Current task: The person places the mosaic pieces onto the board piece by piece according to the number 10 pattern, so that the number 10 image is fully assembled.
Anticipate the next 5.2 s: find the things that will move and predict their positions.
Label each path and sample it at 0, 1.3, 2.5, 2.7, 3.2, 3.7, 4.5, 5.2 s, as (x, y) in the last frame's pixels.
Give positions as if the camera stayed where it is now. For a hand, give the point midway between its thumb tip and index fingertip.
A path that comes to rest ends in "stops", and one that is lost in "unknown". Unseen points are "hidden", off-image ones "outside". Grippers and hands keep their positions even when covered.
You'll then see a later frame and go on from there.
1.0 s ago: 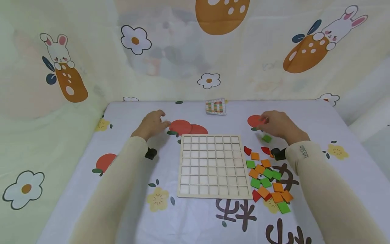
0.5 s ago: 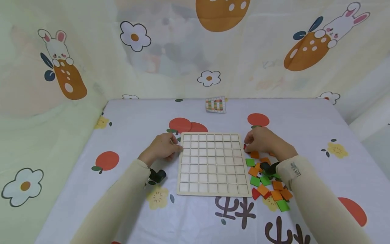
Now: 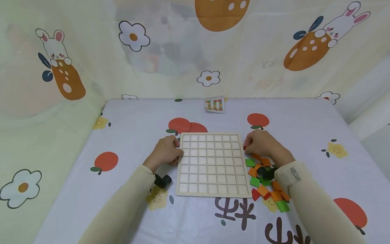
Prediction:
red quarter-circle tile: (245, 147) (231, 142) stops
orange square tile: (256, 156) (256, 156) (256, 156) (256, 156) (256, 156) (256, 156) (252, 148) (226, 141)
right hand: (250, 148) (239, 139) (237, 142) (237, 142) (238, 140) (265, 150) (258, 145) (233, 138)

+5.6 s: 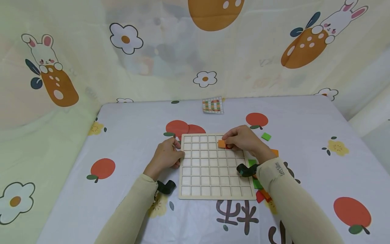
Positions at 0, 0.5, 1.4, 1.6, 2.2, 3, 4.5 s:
red quarter-circle tile: (267, 148) (267, 148) (264, 148) (264, 147) (259, 144) (220, 143) (213, 146)
right hand: (229, 140) (228, 141) (267, 145) (269, 148) (260, 142) (226, 139) (219, 141)

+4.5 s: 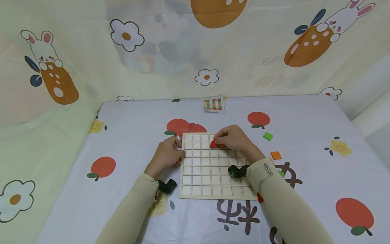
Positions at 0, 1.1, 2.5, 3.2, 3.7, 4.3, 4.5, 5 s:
green square tile: (268, 136) hidden (250, 140) (235, 150) (233, 151) stops
right hand: (220, 140) (241, 129) (257, 137) (241, 145) stops

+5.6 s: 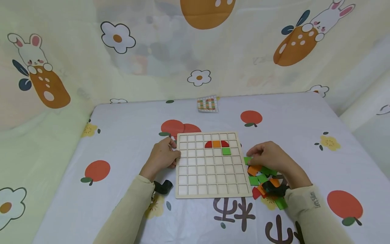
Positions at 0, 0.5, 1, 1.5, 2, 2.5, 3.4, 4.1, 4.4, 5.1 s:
green square tile: (247, 161) (248, 161) (239, 152) (223, 147) (214, 148) (210, 151) stops
right hand: (251, 158) (252, 160) (246, 148) (229, 143) (221, 145) (217, 147) (216, 148) (256, 142) (270, 148) (270, 151)

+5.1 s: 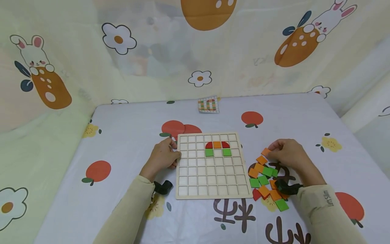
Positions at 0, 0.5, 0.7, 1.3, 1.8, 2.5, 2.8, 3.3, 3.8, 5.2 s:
orange square tile: (266, 152) (256, 149) (248, 151) (232, 157) (229, 159) stops
orange square tile: (259, 167) (259, 167) (259, 167) (259, 167) hidden hidden hidden hidden (258, 168) (228, 158)
right hand: (271, 152) (262, 147) (255, 148) (239, 153) (237, 155) (235, 155) (235, 155) (248, 156) (263, 168) (237, 154)

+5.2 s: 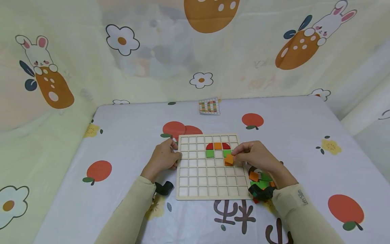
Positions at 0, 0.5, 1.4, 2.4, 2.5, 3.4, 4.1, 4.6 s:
orange square tile: (229, 159) (217, 160) (211, 162) stops
green square tile: hidden hidden hidden (274, 173) (274, 173) (270, 170) (235, 168) (232, 169)
right hand: (238, 156) (225, 156) (219, 158) (257, 152) (264, 156) (274, 167) (242, 164) (239, 164)

